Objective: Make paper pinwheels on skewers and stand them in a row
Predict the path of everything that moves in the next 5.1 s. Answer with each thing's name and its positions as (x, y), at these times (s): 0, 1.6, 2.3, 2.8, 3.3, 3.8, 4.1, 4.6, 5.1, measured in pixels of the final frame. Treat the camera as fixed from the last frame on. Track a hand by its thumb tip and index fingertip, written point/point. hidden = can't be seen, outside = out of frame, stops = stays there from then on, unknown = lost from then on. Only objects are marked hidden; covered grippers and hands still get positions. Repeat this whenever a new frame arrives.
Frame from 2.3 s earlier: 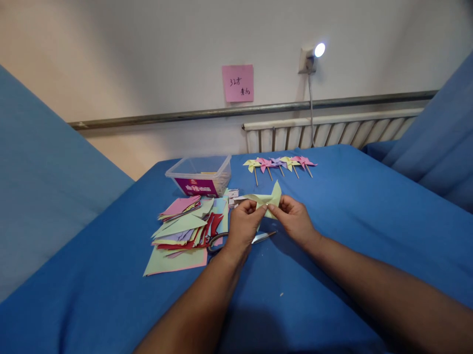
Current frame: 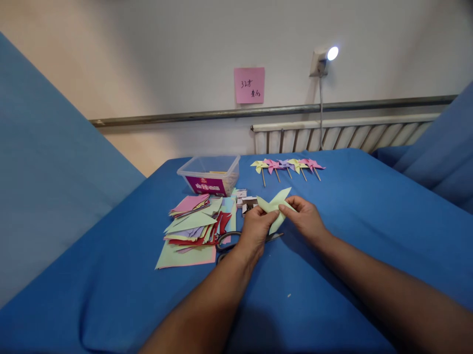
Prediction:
light green paper pinwheel: (277, 206) hidden hidden (269, 207) (264, 201) (270, 200) stops
wooden skewer: hidden hidden hidden (245, 155) (282, 230) (277, 228) stops

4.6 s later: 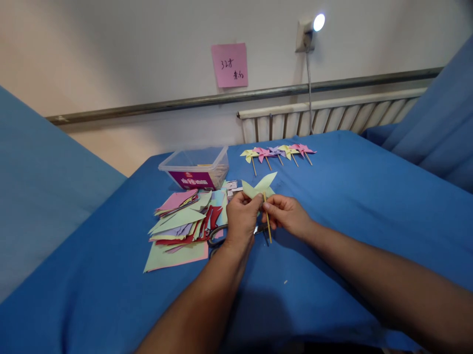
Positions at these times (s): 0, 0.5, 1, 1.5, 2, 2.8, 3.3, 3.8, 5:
wooden skewer: (268, 218) (269, 219) (269, 217) (268, 218) (268, 218) (268, 219) (268, 219) (268, 217) (275, 225)
left hand: (263, 194)/(259, 198) (263, 194)/(259, 197) (262, 193)/(257, 195) (261, 193)/(257, 195) (262, 192)/(256, 194) (262, 192)/(256, 196) (261, 193)/(256, 199) (264, 193)/(256, 193) (277, 200)/(267, 193)
right hand: (262, 204)/(266, 213) (260, 206)/(266, 212) (263, 202)/(266, 211) (263, 204)/(265, 211) (263, 206)/(266, 210) (262, 206)/(266, 210) (261, 206)/(267, 211) (261, 205)/(269, 210) (272, 196)/(275, 198)

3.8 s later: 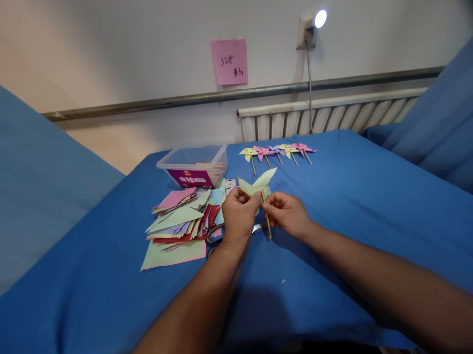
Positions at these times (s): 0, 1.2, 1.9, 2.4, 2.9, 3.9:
light green paper pinwheel: (259, 188) (268, 193) (267, 194) (257, 188) (251, 180) (254, 185)
wooden skewer: (267, 216) (273, 224) (272, 224) (267, 214) (263, 203) (261, 210)
left hand: (263, 193)/(255, 192) (276, 199)/(266, 192) (276, 200)/(266, 191) (264, 191)/(257, 186) (256, 186)/(248, 182) (256, 184)/(255, 185)
right hand: (259, 204)/(268, 209) (271, 195)/(274, 197) (270, 195)/(272, 196) (271, 190)/(270, 194) (258, 205)/(265, 209) (257, 209)/(259, 214)

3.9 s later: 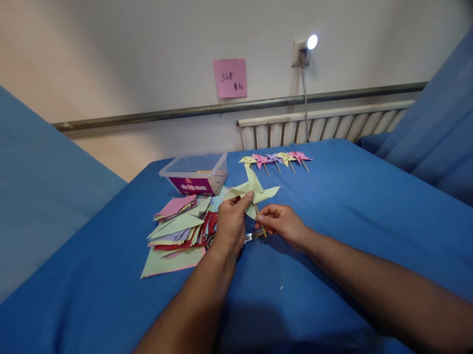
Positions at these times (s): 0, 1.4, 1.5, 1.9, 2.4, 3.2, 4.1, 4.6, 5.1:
light green paper pinwheel: (253, 193) (256, 195) (257, 196) (257, 197) (263, 200) (266, 200) (269, 200) (266, 201) (262, 200)
wooden skewer: (259, 216) (257, 225) (258, 226) (258, 228) (256, 232) (256, 233) (264, 233) (255, 234) (256, 229)
left hand: (255, 192)/(254, 192) (260, 198)/(258, 196) (261, 199)/(259, 196) (262, 200)/(259, 200) (268, 202)/(266, 198) (273, 206)/(268, 202) (271, 202)/(267, 205) (273, 207)/(266, 208) (265, 201)/(260, 202)
right hand: (256, 216)/(258, 220) (265, 208)/(271, 199) (264, 209)/(267, 204) (264, 207)/(265, 208) (273, 197)/(274, 200) (268, 201)/(268, 203) (271, 199)/(270, 198) (272, 203)/(265, 192) unknown

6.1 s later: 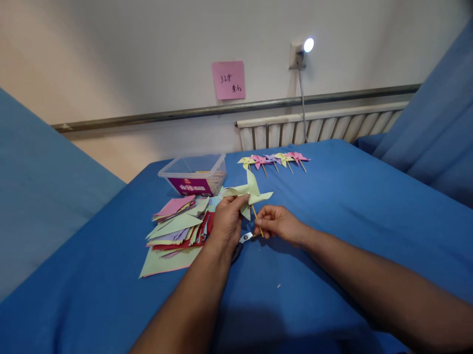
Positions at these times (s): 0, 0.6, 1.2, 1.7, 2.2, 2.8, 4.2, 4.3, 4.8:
light green paper pinwheel: (249, 193) (246, 193) (239, 189) (276, 158) (314, 151) (309, 155) stops
wooden skewer: (256, 217) (256, 217) (251, 210) (280, 178) (317, 163) stops
left hand: (251, 194)/(247, 196) (249, 193)/(248, 196) (242, 190)/(240, 191) (247, 191)/(243, 185) (258, 199)/(256, 196) (264, 204)/(261, 201) (260, 208)/(262, 208) (259, 206)/(260, 207) (197, 164)/(199, 165)
right hand: (253, 220)/(259, 223) (252, 222)/(258, 224) (250, 224)/(259, 224) (279, 186)/(282, 193) (317, 169)/(317, 172) (315, 167)/(318, 171) (257, 208)/(258, 212) (256, 209)/(257, 213) (255, 213)/(251, 214)

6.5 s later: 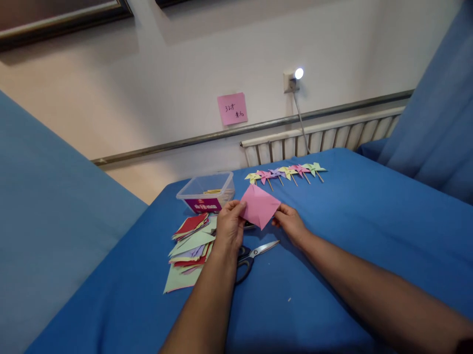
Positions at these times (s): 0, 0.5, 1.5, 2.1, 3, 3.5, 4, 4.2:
pink paper square: (259, 206) (270, 210) (263, 211) (261, 214) (251, 211) (256, 211) stops
left hand: (246, 202)/(240, 204) (263, 221)/(267, 223) (259, 211)/(254, 216) (260, 212)/(260, 209) (256, 212)/(252, 207) (260, 213)/(257, 210) (263, 216)/(259, 212) (263, 216)/(260, 211)
right hand: (271, 211)/(269, 213) (278, 200)/(268, 207) (272, 210)/(269, 210) (268, 213)/(273, 218) (263, 220)/(264, 222) (263, 221)/(268, 226) stops

